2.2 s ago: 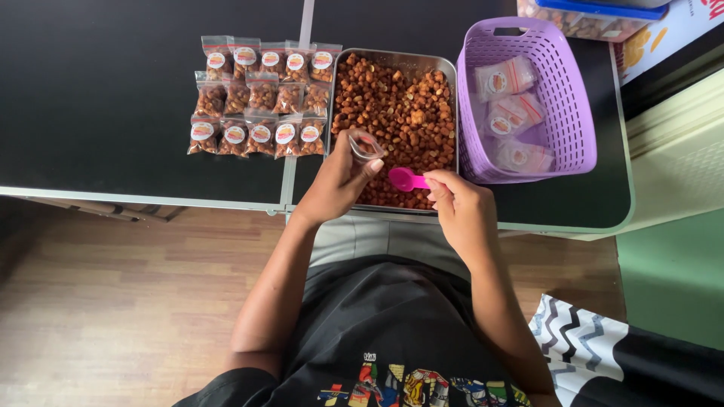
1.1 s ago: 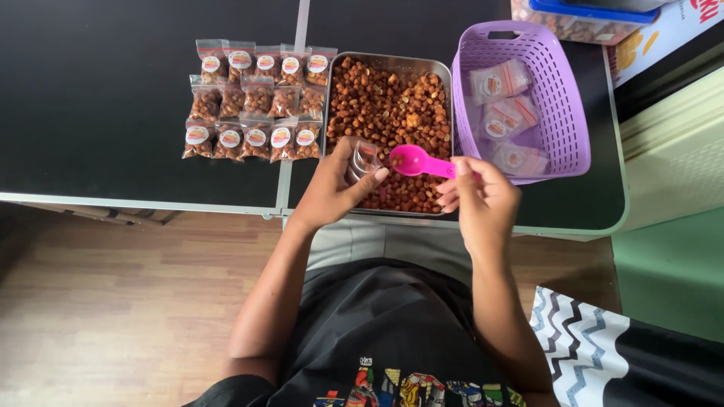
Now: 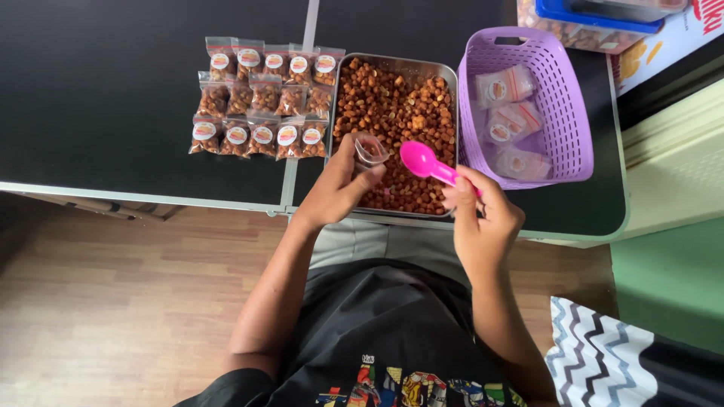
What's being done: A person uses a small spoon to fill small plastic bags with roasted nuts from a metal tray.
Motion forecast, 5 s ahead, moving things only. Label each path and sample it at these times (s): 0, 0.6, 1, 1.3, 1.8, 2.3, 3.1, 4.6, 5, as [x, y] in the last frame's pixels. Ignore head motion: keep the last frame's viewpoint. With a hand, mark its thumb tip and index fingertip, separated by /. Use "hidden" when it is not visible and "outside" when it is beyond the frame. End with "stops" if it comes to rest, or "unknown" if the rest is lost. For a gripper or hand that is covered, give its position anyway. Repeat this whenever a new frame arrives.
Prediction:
pink plastic spoon: [436, 168] [438, 190] [414, 179] stops
small labelled zip bag of nuts: [369, 153] [391, 184] [394, 180] [392, 180] [391, 189] [392, 197] stops
left hand: [384, 170]/[382, 151] [405, 188]/[406, 176] [403, 183]/[406, 165] [402, 185]/[406, 160] [402, 187]/[403, 173] [404, 191]/[405, 182] [400, 181]/[402, 177] [402, 191]/[403, 187] [401, 187]/[407, 182]
right hand: [462, 179]/[458, 169] [456, 192]/[462, 186] [441, 190]/[446, 177] [407, 182]/[404, 161] [407, 180]/[405, 170] [406, 184]/[404, 182] [412, 185]/[408, 185] [399, 196]/[400, 188] [403, 192]/[403, 188]

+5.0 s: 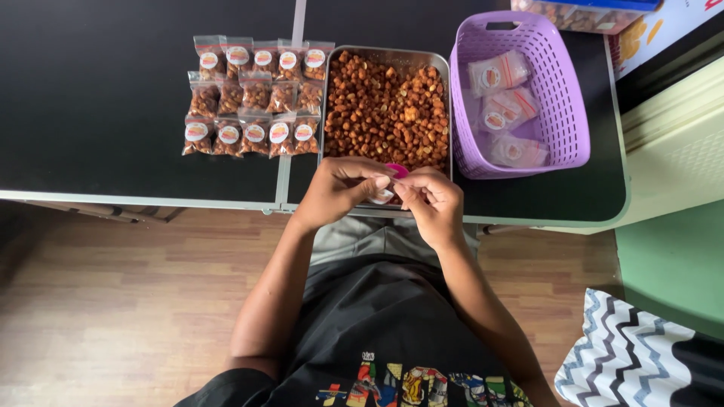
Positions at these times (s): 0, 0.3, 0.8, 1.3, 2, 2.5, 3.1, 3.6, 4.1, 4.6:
pink plastic spoon: [398, 171] [398, 171] [398, 171] [398, 171] [398, 171] [390, 157] [381, 141] [403, 117] [409, 123] [432, 107]
small labelled zip bag of nuts: [385, 192] [384, 190] [385, 193] [381, 190] [384, 188] [382, 178] outside outside [231, 7] outside
left hand: [392, 180]/[398, 176] [387, 177]/[393, 174] [392, 180]/[400, 175] [399, 204]/[397, 159] [398, 203]/[394, 157] [396, 189]/[389, 153] outside/[190, 17] [233, 8]/[219, 13] [246, 19]/[219, 31] outside
right hand: [396, 185]/[396, 182] [389, 189]/[394, 175] [389, 188]/[397, 182] [393, 183]/[398, 176] [388, 184]/[397, 172] [405, 174]/[411, 166] [405, 192]/[406, 186] [406, 199]/[407, 192] [411, 198]/[410, 193] [422, 185]/[423, 175]

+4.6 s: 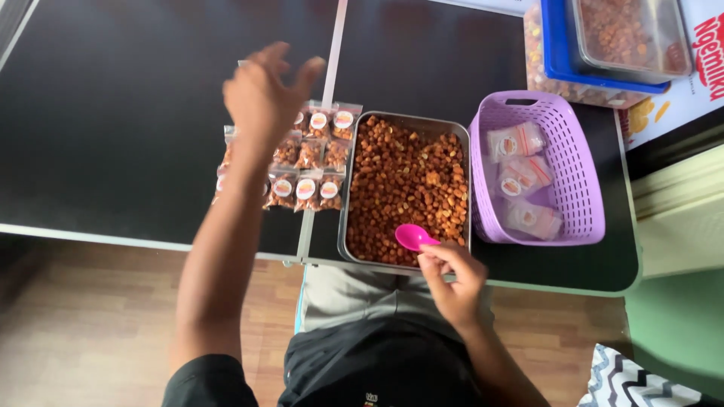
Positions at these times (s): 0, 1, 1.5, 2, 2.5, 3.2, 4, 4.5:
pink plastic spoon: [424, 242] [430, 211] stops
small labelled zip bag of nuts: [246, 85] [244, 70] stops
small clear labelled zip bag: hidden hidden [503, 144] [397, 177] [397, 189] [399, 197] stops
left hand: [319, 59]/[284, 45] [390, 169]/[381, 157] [405, 178]/[399, 161] [404, 179]/[407, 177] [405, 196]/[398, 181] [396, 202]/[399, 180] [404, 190]/[409, 183] [400, 189]/[405, 184]
right hand: [422, 258]/[422, 249] [491, 180]/[509, 169] [522, 144]/[524, 150] [402, 211]/[406, 218] [412, 188]/[420, 177] [403, 201]/[415, 191] [410, 202]/[422, 187] [413, 209]/[426, 181]

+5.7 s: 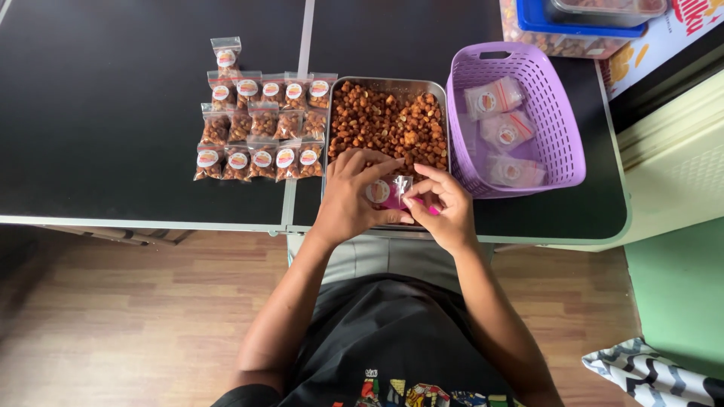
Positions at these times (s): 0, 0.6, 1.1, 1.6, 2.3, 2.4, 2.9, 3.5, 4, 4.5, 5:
left hand: [410, 224]/[400, 162] [409, 219]/[402, 173] [409, 218]/[399, 174] [409, 223]/[405, 181] [409, 225]/[406, 185] [408, 223]/[404, 185] [409, 227]/[403, 189] [405, 223]/[404, 180] [403, 221]/[403, 182] [407, 229]/[407, 185] [405, 214]/[399, 178]
right hand: [406, 202]/[414, 167] [408, 200]/[418, 168] [399, 201]/[405, 188] [398, 200]/[407, 188] [404, 196]/[409, 199] [399, 200]/[403, 202] [398, 200]/[396, 201] [395, 212]/[394, 197] [394, 212]/[391, 192] [399, 206]/[394, 198] [409, 191]/[412, 191]

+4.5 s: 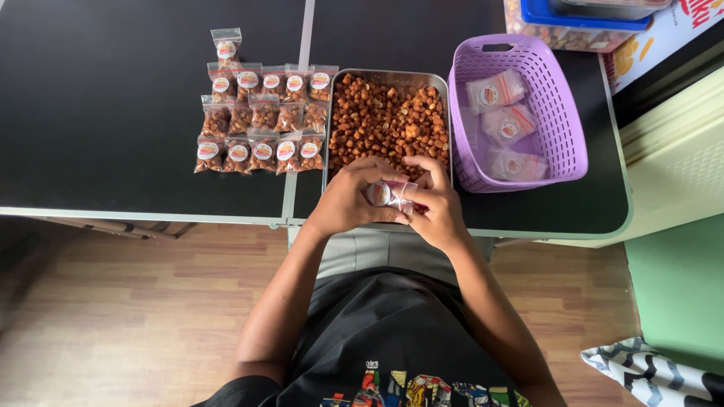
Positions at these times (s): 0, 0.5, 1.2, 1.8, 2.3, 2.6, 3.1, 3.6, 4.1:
pink plastic spoon: [414, 199] [414, 199] [414, 196] [422, 182] [430, 186] [417, 189] [375, 202] [381, 185] [357, 199]
small clear labelled zip bag: [389, 194] [385, 188] [375, 173] [366, 166] [359, 162] stops
left hand: [407, 223]/[407, 179] [404, 208]/[399, 171] [396, 189]/[386, 153] [389, 181]/[372, 146] [384, 174]/[364, 139] stops
right hand: [399, 200]/[394, 192] [409, 185]/[412, 185] [422, 203]/[435, 195] [431, 187]/[440, 186] [444, 179]/[447, 176] [436, 184]/[437, 181] [395, 206]/[396, 210] [413, 188]/[408, 195] [381, 202]/[380, 205]

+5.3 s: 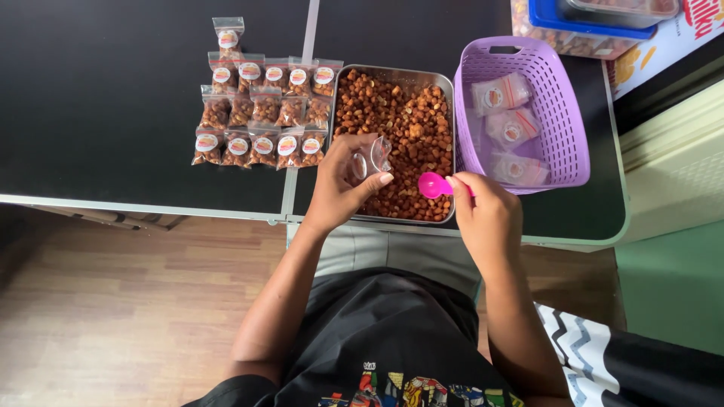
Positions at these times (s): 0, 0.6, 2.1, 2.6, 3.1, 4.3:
pink plastic spoon: [445, 187] [425, 188] [442, 179] [445, 176] [430, 179] [421, 181]
small clear labelled zip bag: [369, 162] [371, 163] [380, 169] [386, 176] stops
left hand: [391, 176]/[375, 136] [393, 179]/[377, 142] [402, 187]/[389, 153] [409, 198]/[398, 156] [409, 204]/[399, 159] [406, 198]/[396, 154]
right hand: [451, 179]/[453, 178] [431, 178]/[432, 179] [466, 171]/[465, 172] [471, 166]/[471, 166] [435, 174]/[439, 166] [426, 197]/[426, 192]

